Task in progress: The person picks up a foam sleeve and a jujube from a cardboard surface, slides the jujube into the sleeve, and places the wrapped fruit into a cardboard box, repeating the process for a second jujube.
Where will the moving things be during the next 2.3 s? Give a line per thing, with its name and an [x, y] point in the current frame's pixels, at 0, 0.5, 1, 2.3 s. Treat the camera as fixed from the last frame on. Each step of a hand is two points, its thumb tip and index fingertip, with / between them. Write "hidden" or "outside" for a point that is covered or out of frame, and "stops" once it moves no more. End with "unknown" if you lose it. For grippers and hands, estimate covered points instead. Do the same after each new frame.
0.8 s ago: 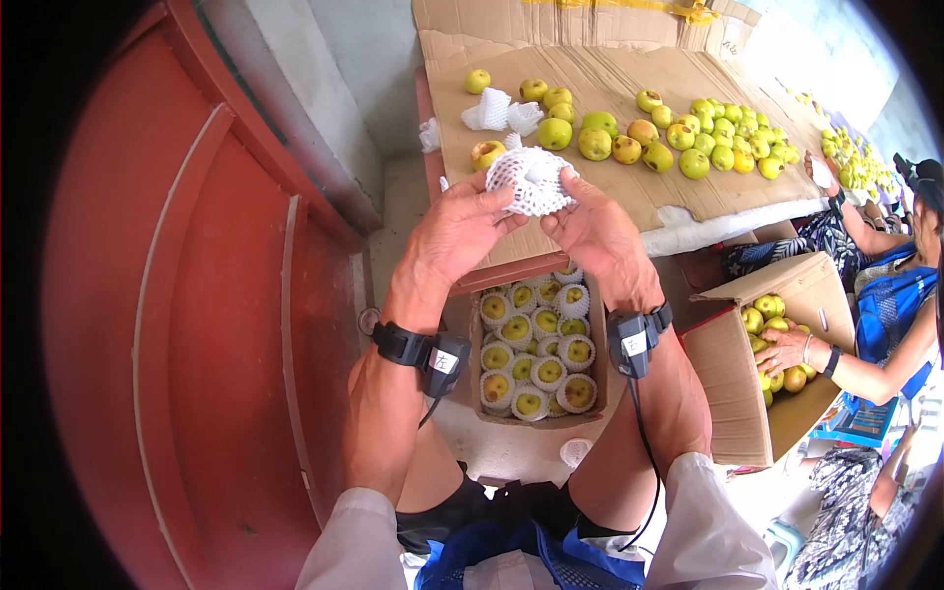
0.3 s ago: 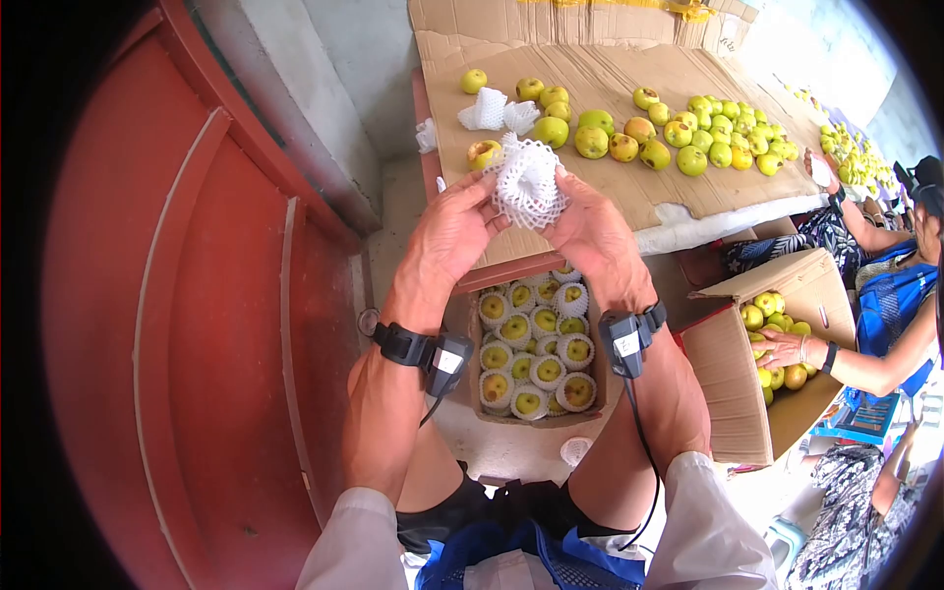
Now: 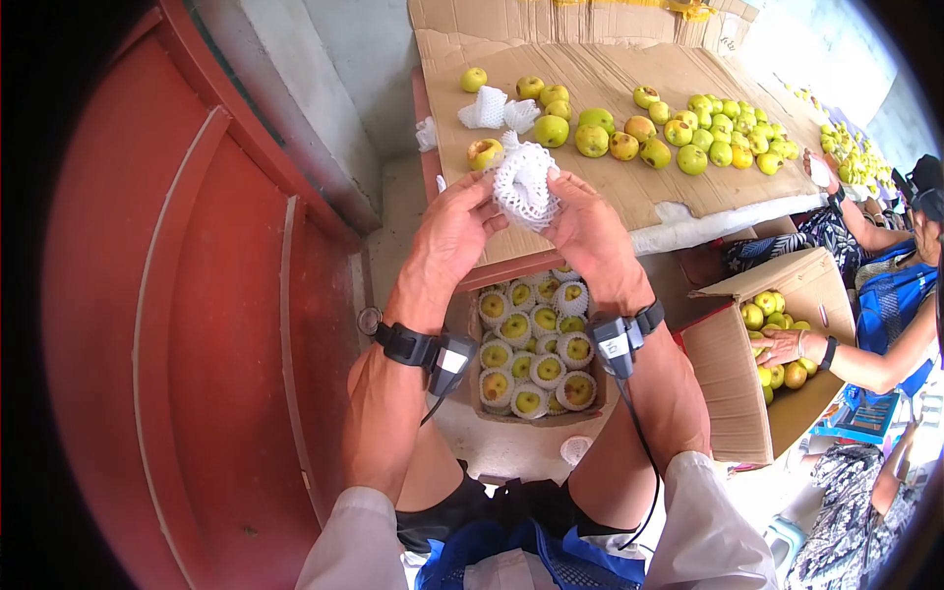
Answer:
white foam net sleeve: [525, 186] [526, 189] [532, 189] [475, 166]
left hand: [488, 174]/[504, 167] [499, 181]/[504, 177] [514, 194]/[506, 182] [476, 175]/[482, 142]
right hand: [556, 174]/[535, 167] [544, 179]/[536, 179] [546, 176]/[545, 171] [512, 207]/[523, 187]

